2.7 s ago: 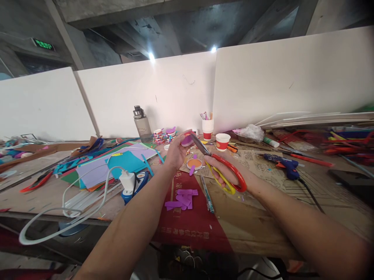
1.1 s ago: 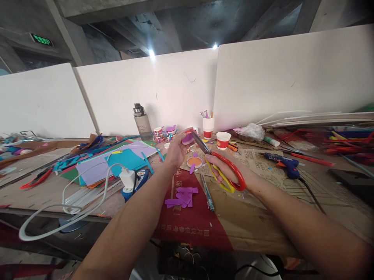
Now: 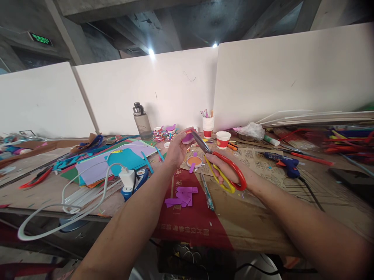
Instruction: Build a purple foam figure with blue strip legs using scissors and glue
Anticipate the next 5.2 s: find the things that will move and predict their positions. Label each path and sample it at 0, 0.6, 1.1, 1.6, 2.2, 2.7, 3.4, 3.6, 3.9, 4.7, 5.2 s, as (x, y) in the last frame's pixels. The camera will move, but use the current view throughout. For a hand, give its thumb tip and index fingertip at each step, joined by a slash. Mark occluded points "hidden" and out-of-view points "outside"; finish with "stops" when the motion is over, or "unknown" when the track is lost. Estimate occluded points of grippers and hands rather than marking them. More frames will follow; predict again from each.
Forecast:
scissors with red and yellow handles: (216, 159) (216, 160) (215, 159) (215, 159) (216, 159) (216, 159) (218, 150) (218, 149) (218, 149) (216, 153) (216, 154)
cup piece with purple foam disc: (188, 138) (188, 138) (188, 138) (188, 137) (188, 138) (189, 138) (188, 138) (189, 139) (186, 141) (187, 146) (187, 147)
left hand: (187, 133)/(193, 129) (187, 133)/(193, 129) (187, 132)/(193, 128) (187, 133)/(193, 129) (188, 133)/(193, 129) (187, 133)/(193, 129) (184, 129)/(186, 133) (185, 130)/(187, 135) (184, 128)/(187, 135) (186, 131)/(185, 139) (186, 132)/(186, 141)
right hand: (203, 156)/(211, 165) (204, 157)/(212, 165) (203, 158)/(210, 165) (205, 158)/(211, 166) (205, 158)/(212, 165) (205, 158)/(212, 164) (217, 151)/(213, 146) (223, 151)/(216, 141) (224, 152)/(216, 142) (223, 155)/(213, 146) (221, 155)/(213, 147)

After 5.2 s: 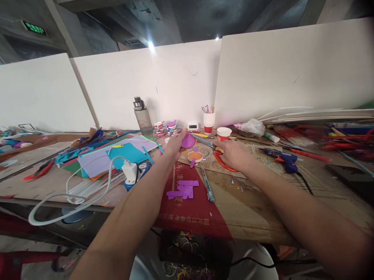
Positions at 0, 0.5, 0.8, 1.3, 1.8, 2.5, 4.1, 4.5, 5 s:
scissors with red and yellow handles: (216, 149) (216, 151) (215, 150) (218, 146) (220, 143) (223, 139) (222, 136) (214, 146) (213, 154)
cup piece with purple foam disc: (188, 142) (188, 142) (188, 142) (190, 134) (203, 141) (211, 147) (201, 143) (188, 137) (185, 135)
left hand: (187, 127)/(187, 136) (188, 128)/(188, 136) (188, 128)/(188, 136) (189, 128)/(191, 129) (201, 133)/(201, 138) (209, 146)/(211, 141) (197, 130)/(209, 135) (176, 124)/(195, 128) (174, 123)/(192, 125)
right hand: (221, 150)/(214, 142) (222, 152)/(214, 145) (220, 152)/(212, 144) (212, 148)/(211, 146) unknown

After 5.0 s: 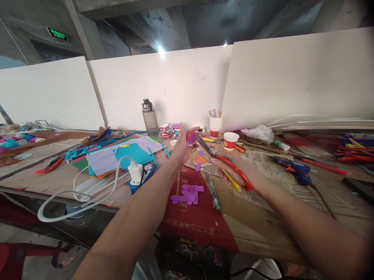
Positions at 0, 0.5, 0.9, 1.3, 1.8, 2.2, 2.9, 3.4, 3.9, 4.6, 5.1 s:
left hand: (182, 125)/(199, 128) (185, 126)/(201, 130) (185, 126)/(201, 129) (185, 126)/(202, 130) (184, 126)/(201, 129) (186, 126)/(201, 131) (188, 126)/(202, 131) (189, 128)/(202, 132) stops

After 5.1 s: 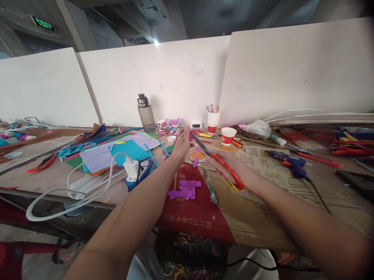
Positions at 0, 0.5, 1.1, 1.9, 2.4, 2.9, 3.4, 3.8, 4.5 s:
scissors with red and yellow handles: (216, 159) (216, 159) (222, 151) (223, 151) (223, 151) (222, 152) (222, 152) (229, 154) (238, 155)
cup piece with purple foam disc: (192, 136) (191, 139) (189, 142) (192, 143) (191, 142) (190, 142) (190, 142) (196, 141) (204, 137)
right hand: (204, 158)/(209, 165) (204, 161)/(208, 164) (224, 152)/(216, 142) (225, 151)/(218, 141) (224, 152)/(218, 142) (223, 153)/(217, 144) (223, 153)/(216, 144) (229, 156)/(230, 154) (221, 143)/(223, 146)

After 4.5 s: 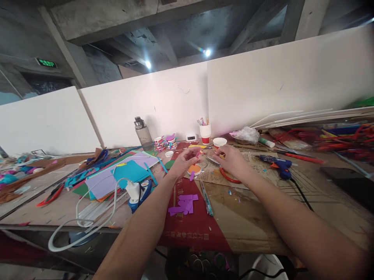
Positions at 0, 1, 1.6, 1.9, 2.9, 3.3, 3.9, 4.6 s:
scissors with red and yellow handles: (224, 169) (227, 159) stops
cup piece with purple foam disc: (196, 153) (204, 164) (207, 173) (209, 164) (206, 156) stops
cup piece with orange disc and purple tab: (194, 169) (194, 169) (194, 170) (192, 164) (200, 155) (199, 152) (198, 152) (203, 158)
left hand: (199, 159)/(201, 150) (191, 155)/(190, 161) (189, 167)/(190, 168) (187, 161)/(189, 161) (201, 155)/(200, 151) (202, 158)/(200, 142) (203, 159)/(203, 142) (200, 151)/(209, 154)
right hand: (213, 156)/(215, 158) (208, 167)/(206, 166) (206, 181)/(206, 169) (208, 172)/(206, 158) (209, 164)/(202, 147) (206, 161)/(205, 143) (207, 162)/(202, 144) (210, 155)/(206, 155)

